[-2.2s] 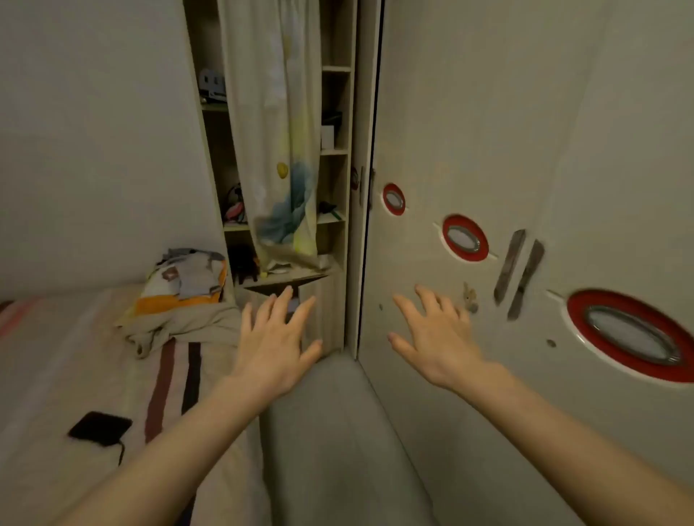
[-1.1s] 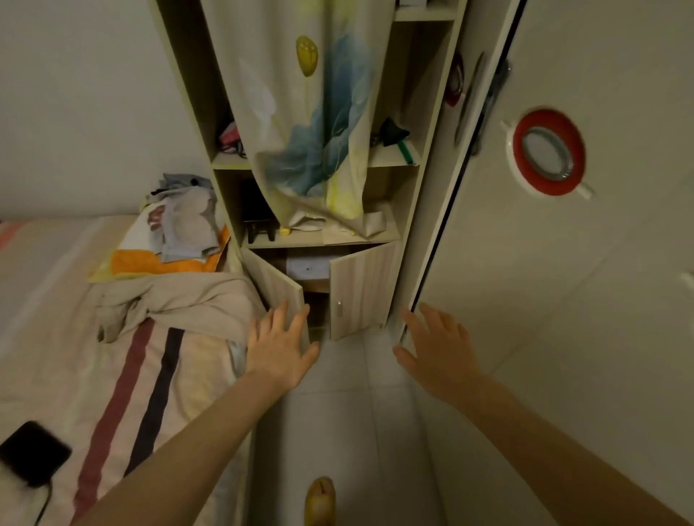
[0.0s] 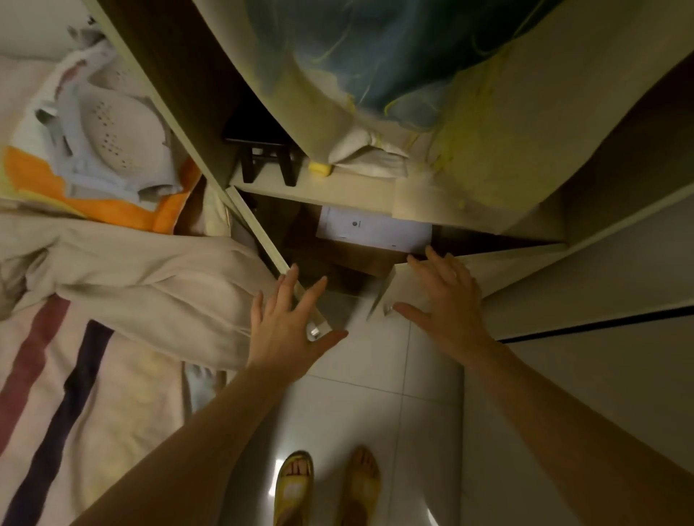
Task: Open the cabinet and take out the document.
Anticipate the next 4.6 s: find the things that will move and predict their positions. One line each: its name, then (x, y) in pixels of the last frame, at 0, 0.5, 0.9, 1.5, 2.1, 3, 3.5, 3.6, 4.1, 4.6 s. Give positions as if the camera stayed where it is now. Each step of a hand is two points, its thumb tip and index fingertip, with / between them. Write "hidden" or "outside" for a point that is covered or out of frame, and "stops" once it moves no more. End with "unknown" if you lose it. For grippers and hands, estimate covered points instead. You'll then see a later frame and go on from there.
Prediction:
white stapled document: (374, 229) (374, 229) (374, 229) (374, 229) (374, 229) (376, 220) (371, 252) (370, 253) (374, 271) (402, 319)
light wood cabinet door: (273, 266) (268, 272) (258, 280) (252, 273) stops
light wood cabinet door: (461, 284) (467, 295) (493, 329) (504, 335) stops
left hand: (347, 328)/(324, 274) (305, 333)/(294, 312) (247, 354)/(237, 303) (284, 348)/(263, 312) (350, 276)/(340, 251) (345, 248)/(332, 221) (331, 270)/(319, 255) (333, 275)/(319, 257) (328, 288)/(320, 268) (337, 339)/(331, 310)
right hand: (391, 302)/(411, 257) (406, 331)/(421, 305) (492, 409)/(504, 379) (485, 368)/(510, 337) (410, 271)/(422, 252) (406, 253)/(423, 238) (405, 280)/(419, 270) (405, 282)/(417, 270) (415, 298)/(417, 281) (458, 363)/(466, 337)

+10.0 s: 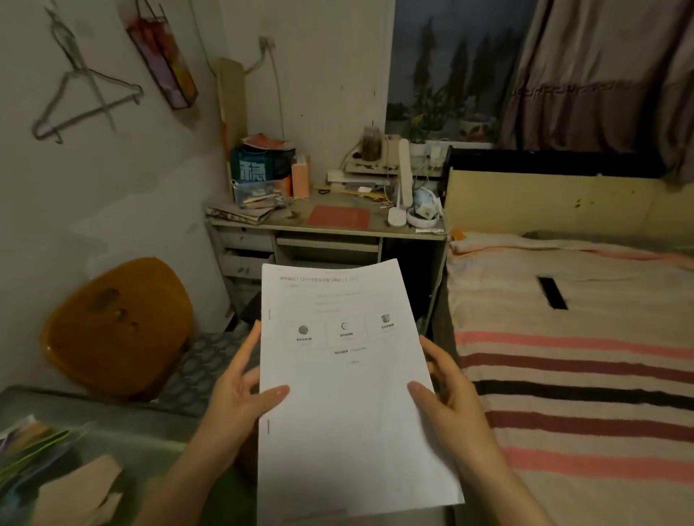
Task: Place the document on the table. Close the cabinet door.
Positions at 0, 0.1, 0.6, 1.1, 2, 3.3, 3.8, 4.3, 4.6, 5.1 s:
white stapled document: (347, 388) (365, 332) (368, 220) (357, 177) (346, 177) (337, 192) (343, 174) (365, 180) hidden hidden
left hand: (298, 401)/(265, 323) (318, 353)/(285, 297) (336, 241)/(324, 217) (336, 200)/(329, 184) (332, 199)/(326, 193) (327, 210)/(319, 207) (366, 198)/(367, 196) (414, 230)/(429, 223) (457, 250)/(477, 243) (522, 345)/(557, 356)
right hand: (408, 381)/(413, 339) (411, 342)/(416, 303) (402, 245)/(406, 225) (382, 204)/(386, 191) (360, 197)/(361, 187) (350, 209)/(358, 209) (383, 203)/(394, 200) (435, 232)/(455, 226) (464, 276)/(490, 280) (487, 377)/(513, 407)

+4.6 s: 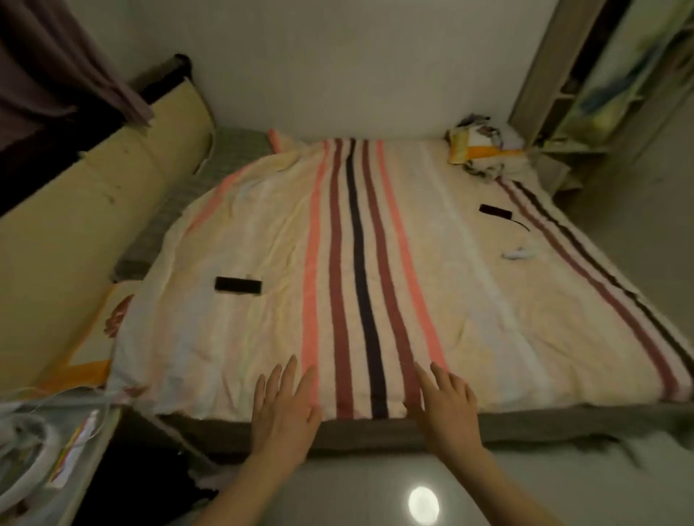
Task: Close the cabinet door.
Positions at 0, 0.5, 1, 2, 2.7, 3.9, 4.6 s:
left hand: (321, 395)/(315, 354) (527, 350)/(531, 322) outside outside outside outside (621, 146)/(608, 143)
right hand: (400, 395)/(415, 356) (611, 402)/(646, 384) outside outside outside outside (660, 144)/(657, 139)

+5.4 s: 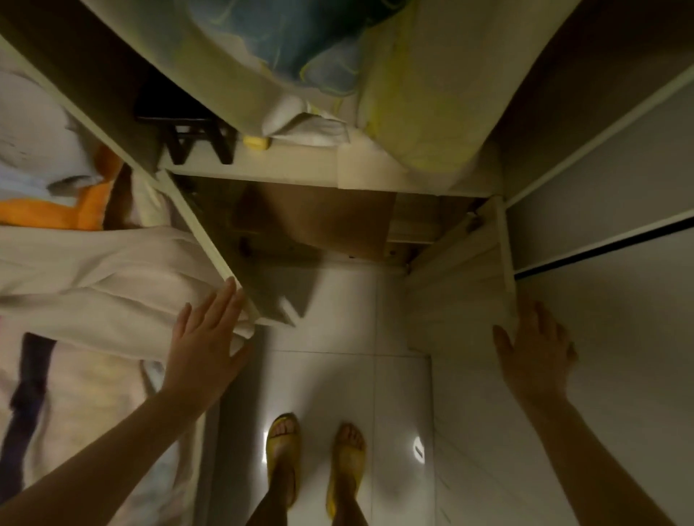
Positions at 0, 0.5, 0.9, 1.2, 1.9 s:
light wood cabinet door: (228, 255) (250, 227) (241, 217) (240, 216) (246, 219)
light wood cabinet door: (466, 287) (465, 293) (455, 293) (431, 278) (410, 250)
left hand: (257, 345)/(241, 294) (294, 274)/(306, 221) (297, 249)/(314, 190) (294, 253)/(312, 195) (284, 250)/(301, 199)
right hand: (497, 329)/(527, 297) (495, 339)/(516, 302) (478, 343)/(504, 299) (412, 328)/(451, 279) (371, 271)/(398, 223)

